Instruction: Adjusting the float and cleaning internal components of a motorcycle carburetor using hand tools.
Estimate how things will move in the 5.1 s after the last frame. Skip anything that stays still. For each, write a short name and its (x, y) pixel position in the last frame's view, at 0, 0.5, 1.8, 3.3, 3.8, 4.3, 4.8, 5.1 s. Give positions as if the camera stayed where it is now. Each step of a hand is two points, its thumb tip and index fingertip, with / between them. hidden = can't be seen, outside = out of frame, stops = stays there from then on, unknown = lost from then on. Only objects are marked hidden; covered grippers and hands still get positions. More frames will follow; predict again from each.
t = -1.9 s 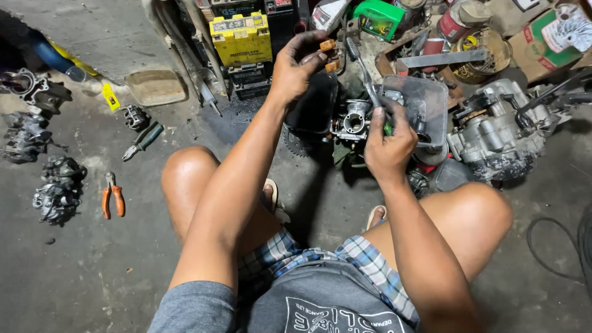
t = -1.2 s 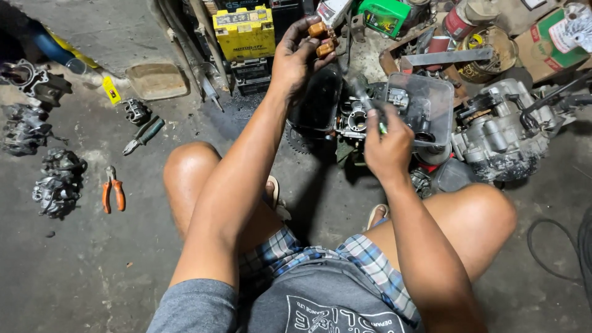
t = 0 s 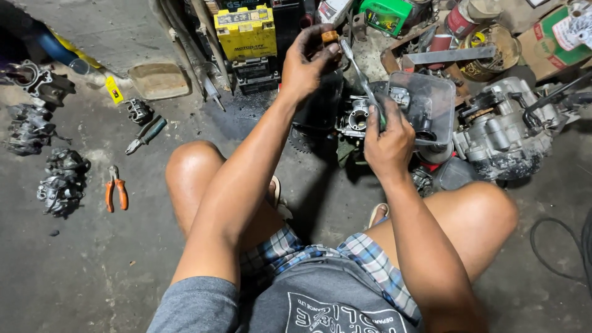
orange carburetor float: (331, 42) (328, 40) (332, 37) (345, 59) (341, 56) (336, 48) (334, 55) (327, 56)
green-handled toothbrush: (364, 83) (341, 127) (378, 80) (371, 87) (376, 86) (383, 81) (380, 82) (351, 110)
left hand: (337, 48)/(331, 29) (328, 46)/(326, 20) (343, 55)/(328, 18) (347, 78)/(339, 26) (340, 73)/(335, 24) (339, 70)/(333, 30) (329, 39)/(333, 39) (308, 37)/(327, 38)
right hand: (375, 108)/(378, 96) (345, 133)/(351, 123) (389, 107)/(389, 96) (388, 107)/(387, 98) (391, 105)/(390, 105) (399, 104)/(397, 99) (395, 105)/(393, 98) (360, 120)/(367, 112)

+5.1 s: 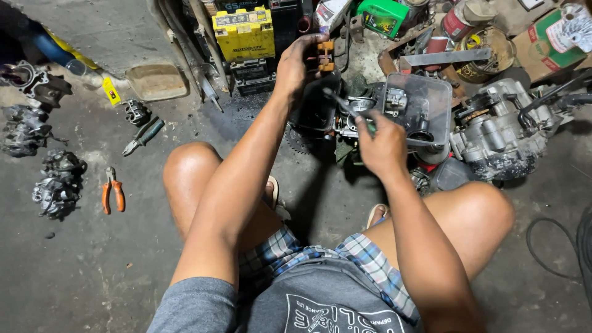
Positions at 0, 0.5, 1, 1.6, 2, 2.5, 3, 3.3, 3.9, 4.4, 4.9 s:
orange carburetor float: (326, 56) (332, 53) (328, 53) (329, 54) (326, 45) (325, 43) (341, 45) (343, 45) (348, 48) (346, 49) (320, 34)
green-handled toothbrush: (350, 110) (345, 109) (362, 89) (360, 88) (359, 87) (364, 88) (372, 81) (370, 81) (373, 81) (376, 82) (353, 105)
left hand: (308, 38)/(326, 39) (329, 53)/(334, 41) (330, 53)/(333, 44) (331, 54)/(333, 45) (323, 49)/(323, 38) (321, 46)/(322, 39) (338, 50)/(336, 31) (338, 52)/(337, 29) (344, 52)/(344, 34) (343, 53)/(342, 37) (313, 41)/(313, 17)
right hand: (358, 120)/(366, 112) (356, 119)/(366, 110) (375, 110)/(377, 102) (374, 110)/(375, 102) (374, 109)/(376, 101) (378, 110)/(381, 100) (383, 105)/(383, 98) (382, 108)/(382, 99) (385, 103)/(387, 97) (389, 103)/(389, 96) (364, 117)/(368, 111)

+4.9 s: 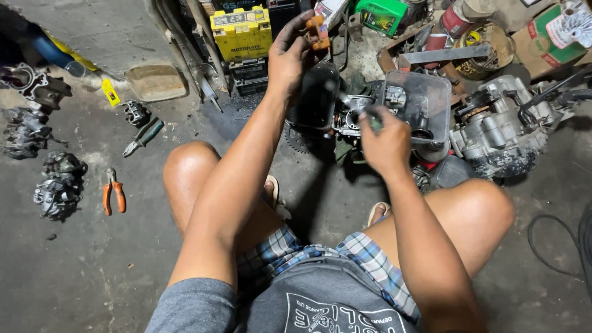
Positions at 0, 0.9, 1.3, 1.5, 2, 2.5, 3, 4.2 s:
orange carburetor float: (318, 32) (322, 28) (328, 36) (328, 42) (329, 44) (331, 45) (331, 47) (312, 34)
green-handled toothbrush: (352, 104) (377, 73) (371, 77) (364, 79) (363, 79) (365, 82) (361, 83) (347, 103)
left hand: (311, 39)/(311, 15) (301, 20)/(329, 29) (308, 21)/(341, 40) (317, 24)/(342, 47) (317, 25)/(336, 46) (314, 22)/(333, 42) (320, 26)/(336, 50) (309, 23)/(303, 40)
right hand: (363, 115)/(367, 109) (386, 106)/(383, 101) (380, 105)/(381, 97) (373, 110)/(377, 98) (374, 107)/(378, 97) (375, 109)/(380, 99) (376, 108)/(380, 99) (357, 116)/(363, 108)

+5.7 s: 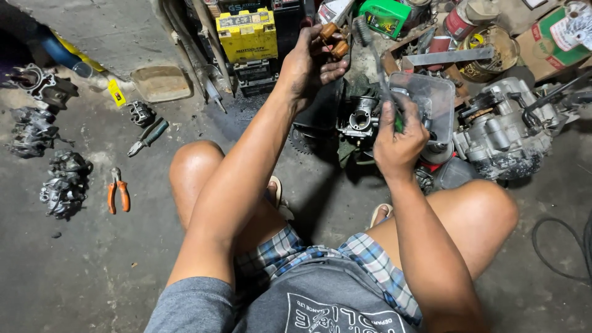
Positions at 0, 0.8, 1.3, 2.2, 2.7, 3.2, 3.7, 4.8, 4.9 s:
orange carburetor float: (333, 41) (334, 42) (342, 41) (345, 44) (335, 35) (339, 44) (333, 53) (330, 55) (334, 60)
green-handled toothbrush: (381, 74) (374, 81) (387, 74) (384, 76) (382, 78) (375, 81) (364, 85) stops
left hand: (316, 27)/(331, 32) (319, 27)/(339, 39) (332, 35)/(338, 32) (348, 64)/(340, 21) (338, 56)/(327, 14) (345, 64)/(333, 22) (339, 71)/(328, 33) (337, 72)/(326, 40) (340, 77)/(330, 42)
right hand: (389, 104)/(392, 96) (383, 110)/(388, 100) (392, 106)/(394, 100) (394, 106)/(397, 98) (391, 108)/(395, 98) (384, 108)/(389, 98) (374, 110)/(377, 102) stops

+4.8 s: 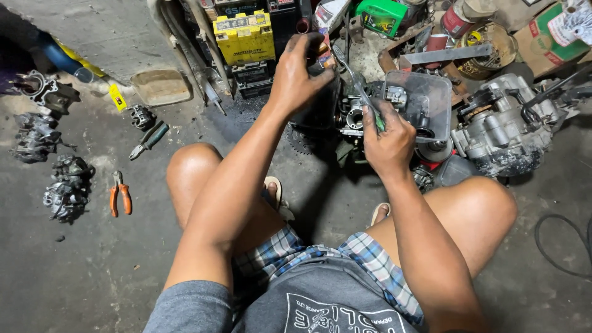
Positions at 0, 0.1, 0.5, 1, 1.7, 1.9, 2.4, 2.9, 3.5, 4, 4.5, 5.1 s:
orange carburetor float: (325, 55) (329, 60) (328, 54) (332, 52) (330, 46) (333, 47) (338, 52) (342, 55) (324, 37) (329, 47) (328, 47) (323, 40)
green-handled toothbrush: (357, 86) (357, 83) (359, 83) (364, 83) (358, 72) (358, 77) (364, 78) (367, 82) (356, 84) (356, 80) (355, 80) (361, 76)
left hand: (332, 71)/(320, 40) (335, 76)/(324, 42) (336, 70)/(325, 38) (335, 69)/(328, 31) (333, 63)/(324, 23) (335, 64)/(329, 25) (341, 67)/(334, 28) (341, 74)/(338, 30) (328, 55)/(319, 15) (332, 64)/(324, 24) (334, 65)/(320, 23) (312, 30)/(319, 31)
right hand: (368, 110)/(371, 102) (368, 111)/(371, 101) (367, 111)/(372, 101) (372, 110)/(377, 99) (371, 100)/(366, 93) (366, 104)/(368, 91) (370, 104)/(375, 91) (370, 108)/(377, 95) (363, 108)/(366, 95) (359, 104)/(365, 93) (358, 104)/(361, 93) (367, 102)/(369, 90)

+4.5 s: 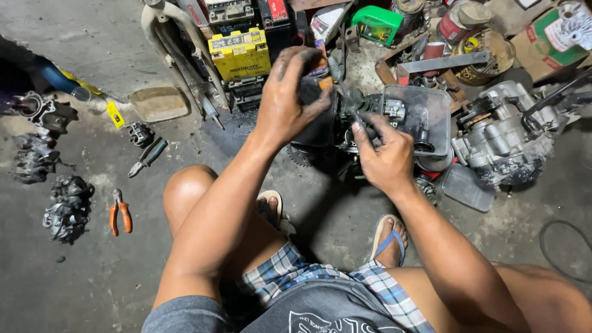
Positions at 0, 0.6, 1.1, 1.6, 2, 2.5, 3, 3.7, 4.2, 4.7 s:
orange carburetor float: (324, 75) (318, 66) (319, 67) (321, 69) (318, 70) (314, 64) (322, 66) hidden hidden hidden
green-handled toothbrush: (352, 105) (358, 101) (362, 100) (366, 97) (361, 104) (362, 104) (350, 104) (388, 92) (390, 89) (382, 91)
left hand: (330, 92)/(314, 52) (307, 58)/(314, 57) (302, 57)/(315, 57) (304, 59)/(316, 56) (301, 58)/(317, 59) (295, 58)/(308, 57) (307, 58)/(324, 63) (324, 110)/(313, 76) (319, 121)/(310, 95) (311, 111)/(314, 98)
right hand: (356, 129)/(359, 117) (365, 127)/(367, 114) (366, 129)/(369, 116) (368, 122)/(376, 109) (363, 128)/(366, 114) (365, 125)/(369, 115) (359, 128)/(362, 116) (380, 109)/(387, 104) (382, 106)/(386, 103) (373, 110)/(378, 105)

